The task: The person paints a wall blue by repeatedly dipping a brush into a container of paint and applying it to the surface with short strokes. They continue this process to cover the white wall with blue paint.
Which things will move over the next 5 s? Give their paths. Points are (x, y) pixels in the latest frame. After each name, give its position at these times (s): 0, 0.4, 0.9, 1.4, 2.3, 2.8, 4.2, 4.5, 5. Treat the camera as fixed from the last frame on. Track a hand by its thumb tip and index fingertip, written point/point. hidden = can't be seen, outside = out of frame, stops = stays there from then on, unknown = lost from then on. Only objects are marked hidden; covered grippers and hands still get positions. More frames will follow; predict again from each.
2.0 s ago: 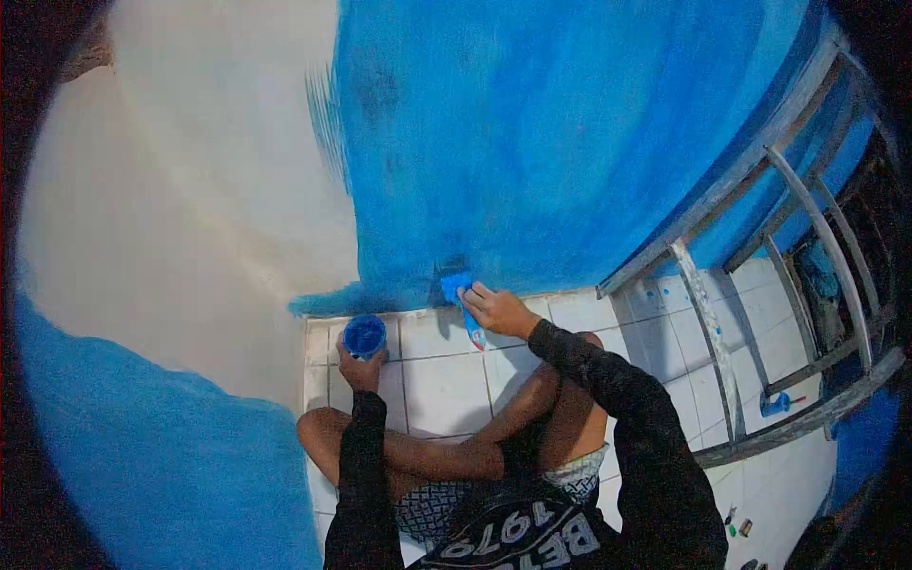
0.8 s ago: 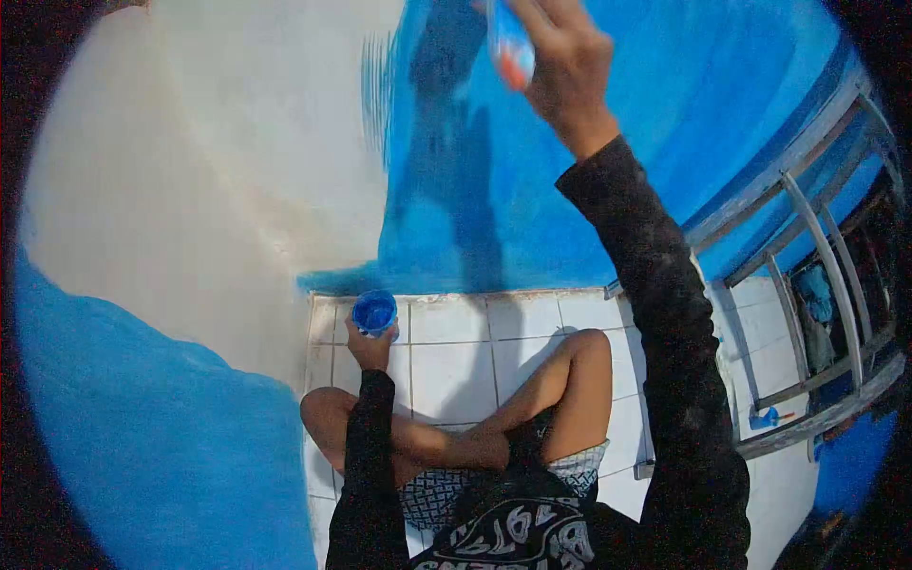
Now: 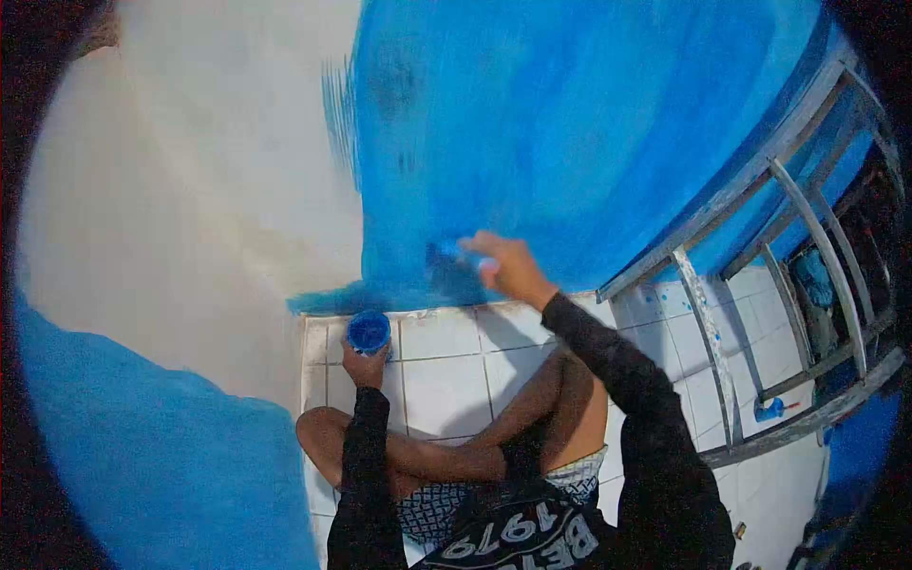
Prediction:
blue paintbrush with red-tipped handle: (463, 254) (584, 41) (500, 213) (477, 321) (494, 352) (451, 362) (453, 365) (457, 358) (462, 353)
plastic cup of blue paint: (368, 332) (374, 332) (369, 335) (377, 337) (421, 359) (432, 364) stops
left hand: (388, 341)/(352, 328) (393, 344)/(356, 325) (387, 345)/(350, 327) (395, 348)/(362, 329) (439, 378)/(400, 347) (444, 386)/(416, 350) stops
right hand: (473, 271)/(463, 246) (565, 59)/(561, 26) (517, 233)/(500, 206) (485, 338)/(478, 313) (508, 342)/(503, 353) (441, 365)/(452, 357) (442, 367)/(451, 368) (445, 359)/(450, 362) (450, 360)/(461, 365)

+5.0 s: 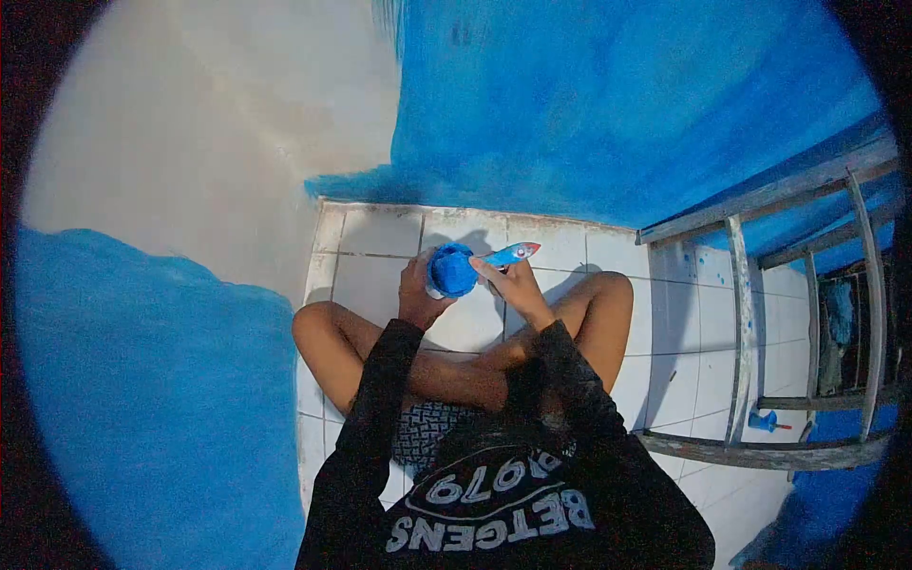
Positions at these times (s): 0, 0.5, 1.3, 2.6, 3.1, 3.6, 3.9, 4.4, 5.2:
blue paintbrush with red-tipped handle: (487, 262) (479, 263) (500, 261) (507, 277) (509, 278) (500, 272) (500, 274) (526, 253) (531, 236)
plastic cup of blue paint: (452, 271) (449, 269) (441, 273) (444, 273) (441, 274) (442, 277) (445, 282) (435, 274) (472, 278)
left hand: (459, 297)/(435, 249) (462, 295)/(440, 250) (461, 296)/(440, 252) (463, 298)/(444, 254) (461, 299)/(443, 254) (463, 302)/(448, 254) (466, 309)/(452, 259) (463, 299)/(442, 252) (498, 302)/(477, 255)
right hand: (473, 267)/(483, 275) (474, 272)/(484, 263) (492, 262)/(500, 266) (515, 270)/(521, 271) (513, 271)/(522, 284) (496, 264)/(514, 281) (495, 263)/(514, 284) (539, 242)/(537, 254) (558, 233)/(545, 248)

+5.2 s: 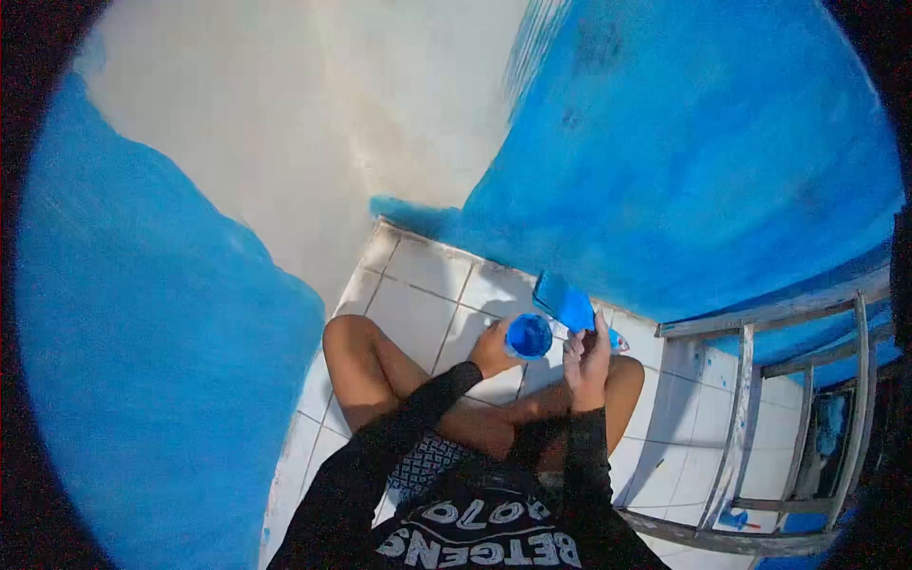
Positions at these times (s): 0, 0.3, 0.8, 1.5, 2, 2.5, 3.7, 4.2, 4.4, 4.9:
blue paintbrush with red-tipped handle: (577, 312) (599, 313) (579, 305) (492, 236) (476, 218) (456, 247) (509, 191) (474, 232) (527, 170) (481, 223)
plastic cup of blue paint: (527, 338) (555, 326) (550, 326) (541, 312) stops
left hand: (526, 361)/(519, 315) (555, 350)/(540, 306) (545, 361)/(535, 307) (401, 259)/(401, 260) (411, 262)/(413, 263) (408, 264)/(411, 263) (423, 265)/(422, 268) stops
right hand: (601, 314)/(587, 325) (621, 317)/(608, 320) (599, 304)/(586, 310) (481, 229)/(491, 234) (466, 215)/(478, 211) (453, 260)/(459, 248) (491, 195)/(507, 191) (473, 241)/(481, 231) (510, 162)/(525, 157) (482, 232)/(486, 214)

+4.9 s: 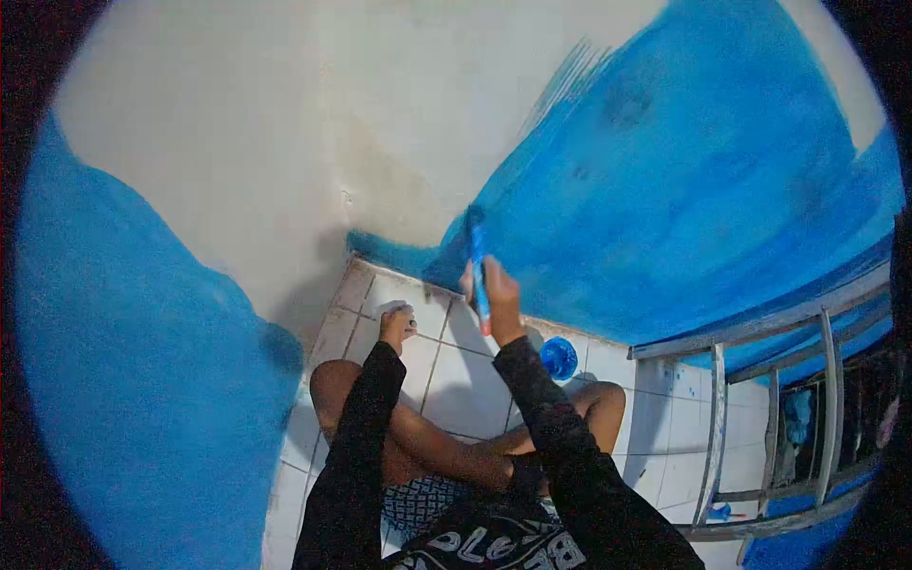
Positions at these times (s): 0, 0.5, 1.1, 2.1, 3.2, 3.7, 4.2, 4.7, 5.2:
blue paintbrush with red-tipped handle: (477, 266) (576, 187) (476, 271) (444, 303) (549, 193) (624, 133) (639, 146) (634, 164) (502, 226)
right hand: (477, 275)/(484, 258) (555, 176)/(575, 168) (476, 283)/(484, 259) (440, 313)/(448, 302) (536, 191)/(550, 179) (595, 112)/(618, 111) (608, 139)/(631, 137) (606, 143)/(629, 143) (501, 230)/(514, 216)

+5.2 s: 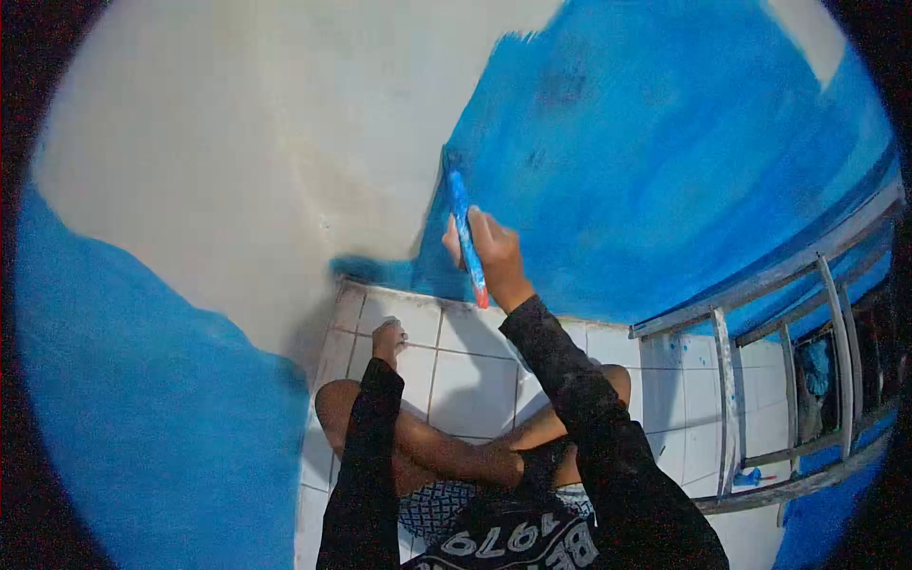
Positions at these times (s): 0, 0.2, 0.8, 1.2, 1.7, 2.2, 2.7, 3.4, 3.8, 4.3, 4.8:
blue paintbrush with red-tipped handle: (463, 228) (448, 254) (434, 301) (429, 287) (445, 261) (597, 90) (568, 155) (586, 121) (556, 106) (591, 59) (548, 90)
left hand: (395, 321)/(397, 321) (396, 322)/(397, 323) (394, 322)/(396, 324) (397, 322)/(399, 324) (395, 320)/(396, 322) (396, 319)/(396, 324) (387, 322)/(390, 324) (386, 312)/(381, 314) (380, 314)/(378, 315) stops
right hand: (463, 232)/(472, 216) (447, 271)/(454, 247) (429, 311)/(433, 299) (426, 299)/(431, 287) (432, 261)/(440, 261) (574, 85)/(586, 91) (547, 140)/(564, 141) (560, 107)/(582, 117) (547, 109)/(559, 99) (566, 57)/(603, 75) (542, 94)/(557, 83)

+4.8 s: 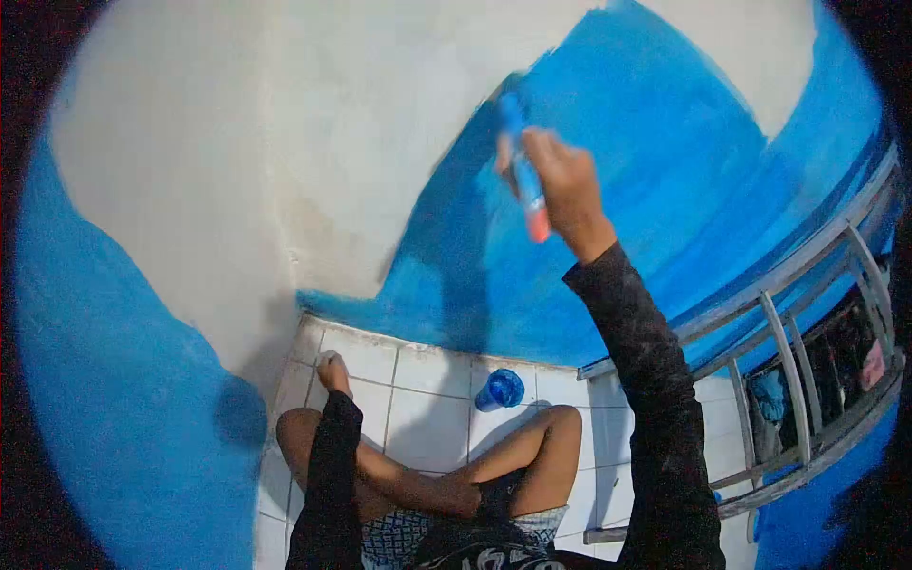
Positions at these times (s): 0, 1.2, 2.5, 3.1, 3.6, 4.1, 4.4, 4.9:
blue paintbrush with red-tipped handle: (520, 157) (590, 106) (599, 103) (688, 35) (557, 164) (622, 84) (565, 155) (701, 50)
right hand: (515, 159)/(529, 151) (565, 82)/(571, 106) (578, 82)/(589, 97) (666, 17)/(662, 41) (539, 141)/(550, 155) (604, 59)/(612, 75) (546, 130)/(557, 154) (674, 19)/(678, 21)

